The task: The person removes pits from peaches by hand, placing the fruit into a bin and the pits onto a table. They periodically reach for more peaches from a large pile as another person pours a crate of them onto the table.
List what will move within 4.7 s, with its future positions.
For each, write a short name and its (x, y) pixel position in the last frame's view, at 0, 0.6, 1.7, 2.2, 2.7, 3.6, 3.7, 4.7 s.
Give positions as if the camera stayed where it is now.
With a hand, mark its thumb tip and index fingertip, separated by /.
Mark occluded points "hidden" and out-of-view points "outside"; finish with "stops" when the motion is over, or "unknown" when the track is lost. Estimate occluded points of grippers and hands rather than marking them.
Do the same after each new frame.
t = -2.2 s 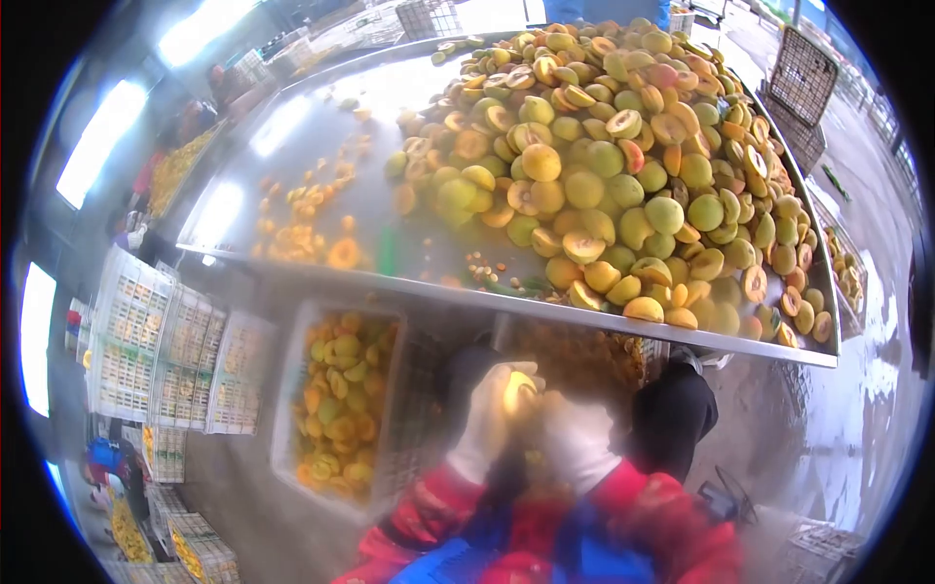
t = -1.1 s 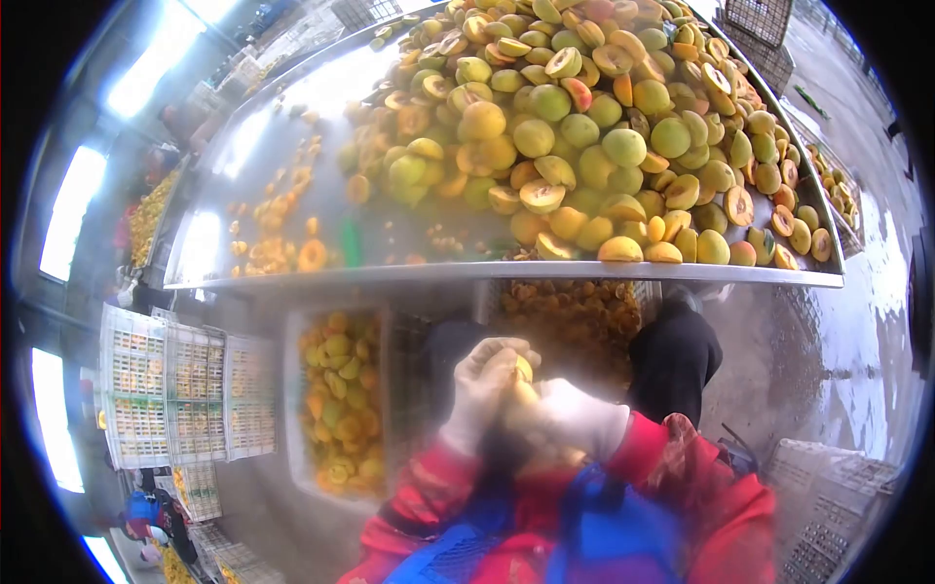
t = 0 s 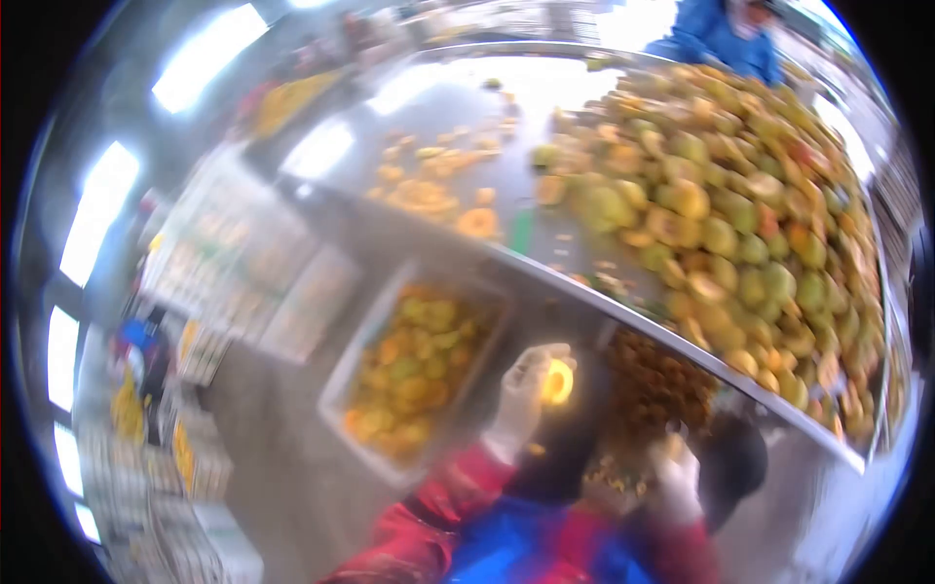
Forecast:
yellow peach half: (707, 289) hidden hidden hidden hidden (711, 292) (706, 287) (626, 431)
small pitting knife: (673, 442) hidden hidden hidden hidden (702, 459) (702, 452) (648, 445)
left hand: (540, 353)/(562, 352) (431, 385)/(425, 354) (424, 449)/(421, 437) unknown
right hand: (654, 451)/(654, 450) (622, 479)/(621, 470) (622, 461)/(619, 465) unknown

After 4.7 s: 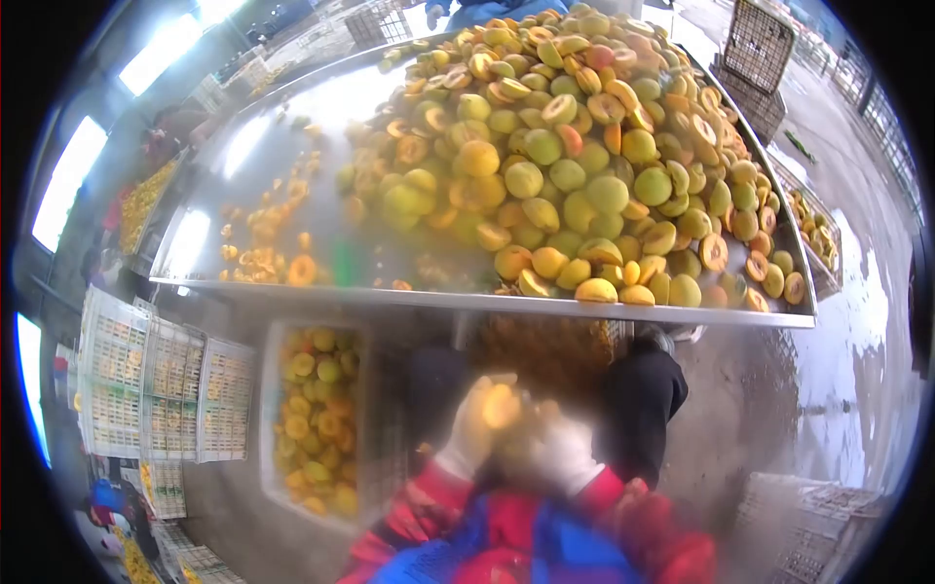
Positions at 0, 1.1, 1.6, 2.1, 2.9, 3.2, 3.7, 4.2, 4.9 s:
small pitting knife: (535, 409) (522, 426) (528, 414) (524, 387) (519, 419) (515, 423) (518, 433) hidden hidden
left hand: (480, 381)/(511, 381) (499, 393)/(513, 402) (491, 385)/(502, 370) (483, 389)/(507, 377) (478, 381)/(503, 387) (492, 390)/(506, 396) (504, 399)/(512, 400) (489, 389)/(510, 388) (505, 396)/(518, 394)
right hand: (524, 428)/(538, 419) (517, 448)/(522, 438) (508, 424)/(506, 419) (512, 410)/(525, 403) (519, 441)/(525, 438) (519, 445)/(523, 440) (508, 459)/(512, 453) (499, 452)/(501, 459) (504, 451)/(504, 456)

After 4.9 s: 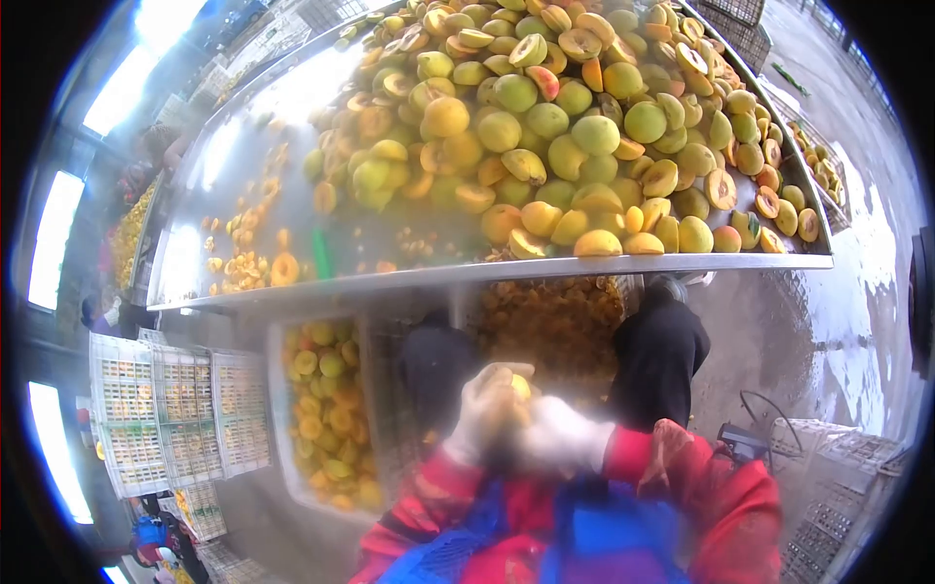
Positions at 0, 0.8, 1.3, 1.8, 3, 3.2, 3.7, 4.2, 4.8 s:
yellow peach half: (517, 391) (534, 402) (552, 375) (570, 389) (523, 365) (524, 372) (529, 373) (427, 356) hidden
small pitting knife: hidden hidden hidden hidden hidden hidden hidden (546, 343) (538, 376)
left hand: (508, 375)/(524, 369) (526, 384)/(541, 377) (549, 347)/(556, 342) (562, 362)/(576, 362) (495, 334)/(539, 331) (506, 342)/(534, 341) (514, 338)/(540, 346) (379, 332)/(427, 313) (465, 189)/(437, 198)
right hand: (516, 432)/(517, 437) (525, 450)/(533, 450) (545, 421)/(545, 422) (563, 437)/(576, 443) (528, 419)/(540, 428) (512, 415)/(518, 425) (511, 417)/(524, 428) (533, 371)/(540, 367) (518, 393)/(526, 394)

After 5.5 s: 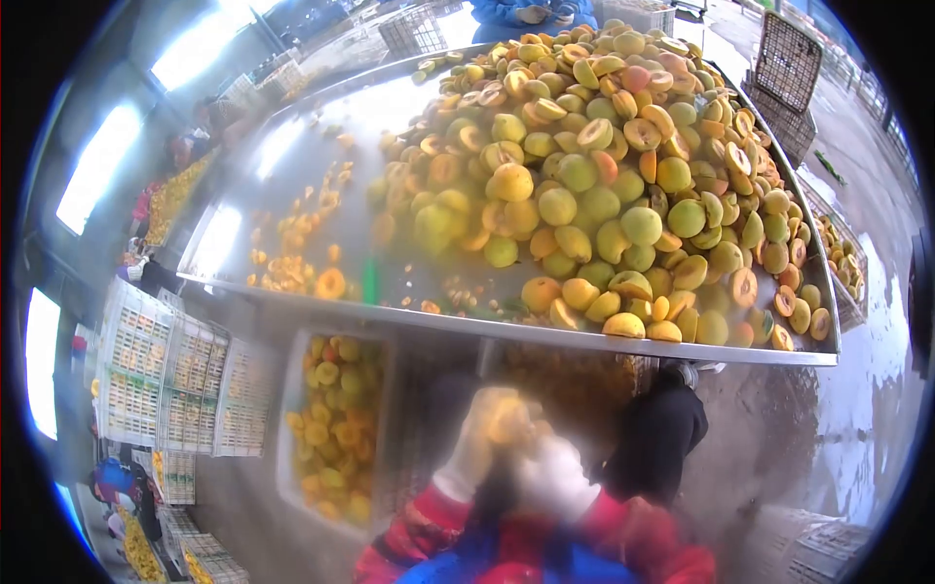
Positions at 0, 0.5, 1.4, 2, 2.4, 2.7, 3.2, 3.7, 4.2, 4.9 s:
orange-yellow peach half: (504, 416) (510, 424) (520, 431) (515, 432) (522, 423) (517, 426) (527, 419) (530, 416) (529, 423) (528, 426)
left hand: (491, 396)/(515, 394) (490, 393)/(520, 404) (504, 405)/(523, 399) (507, 410)/(523, 405) (516, 400)/(535, 399) (518, 405)/(538, 405) (521, 391)/(538, 400) (536, 379)/(546, 381) (533, 392)/(553, 403) (533, 399)/(536, 407)
right hand: (518, 447)/(534, 437) (529, 453)/(535, 445) (513, 467)/(512, 467) (511, 471)/(511, 470) (520, 453)/(517, 454) (528, 463)/(532, 458) (516, 457)/(525, 454) (519, 441)/(516, 439) (515, 462)/(518, 464) (514, 458)/(532, 436)

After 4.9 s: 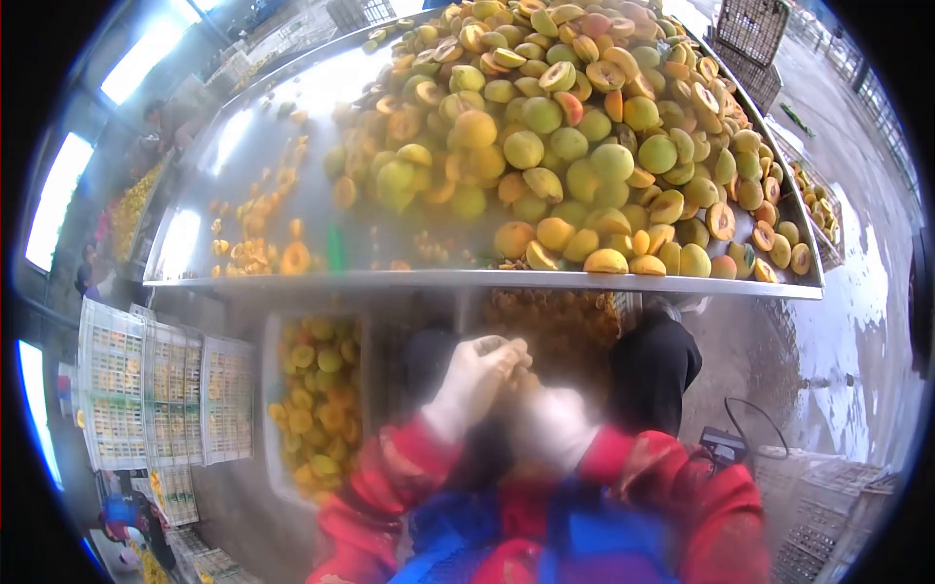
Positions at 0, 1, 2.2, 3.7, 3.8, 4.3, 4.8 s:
orange-yellow peach half: (519, 377) (525, 362) (536, 394) (538, 395) (539, 392) (532, 392) (528, 377)
left hand: (521, 345)/(525, 354) (517, 326)/(539, 334) (528, 363)/(547, 375) (532, 362)/(548, 371) (532, 364)/(550, 369) (523, 361)/(546, 361) (521, 352)/(537, 350)
right hand: (508, 414)/(523, 388) (517, 405)/(529, 414) (526, 433)/(528, 435) (523, 435)/(523, 438) (527, 435)/(528, 439) (525, 431)/(526, 436) (507, 440)/(506, 431)

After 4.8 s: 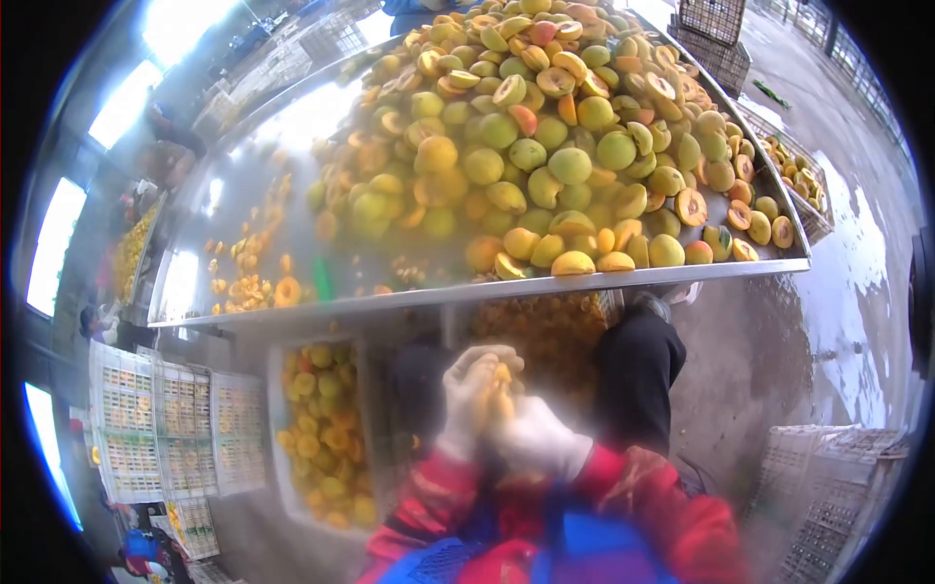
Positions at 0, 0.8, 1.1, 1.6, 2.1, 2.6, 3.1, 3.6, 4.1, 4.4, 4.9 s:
orange-yellow peach half: (501, 383) (493, 387) (497, 398) (505, 394) (508, 393) (503, 364) (493, 341) (488, 333) (284, 412) hidden hidden
small pitting knife: hidden hidden hidden hidden hidden hidden hidden (548, 345) (551, 387) (557, 403) (573, 398)
left hand: (492, 359)/(508, 356) (486, 363)/(512, 365) (496, 372)/(515, 383) (498, 353)/(520, 372) (510, 370)/(519, 371) (500, 340)/(505, 337) (485, 323)/(499, 328) (474, 319)/(493, 314) (292, 404)/(289, 388) (302, 371)/(289, 363) (483, 265)/(482, 230)
right hand: (488, 444)/(488, 436) (499, 427)/(506, 420) (510, 431)/(519, 415) (501, 431)/(502, 429) (504, 445)/(501, 438) (491, 409)/(490, 414) (504, 390)/(510, 378) (529, 351)/(531, 353) (537, 394)/(542, 395) (536, 407)/(541, 409) (549, 410)/(549, 412)

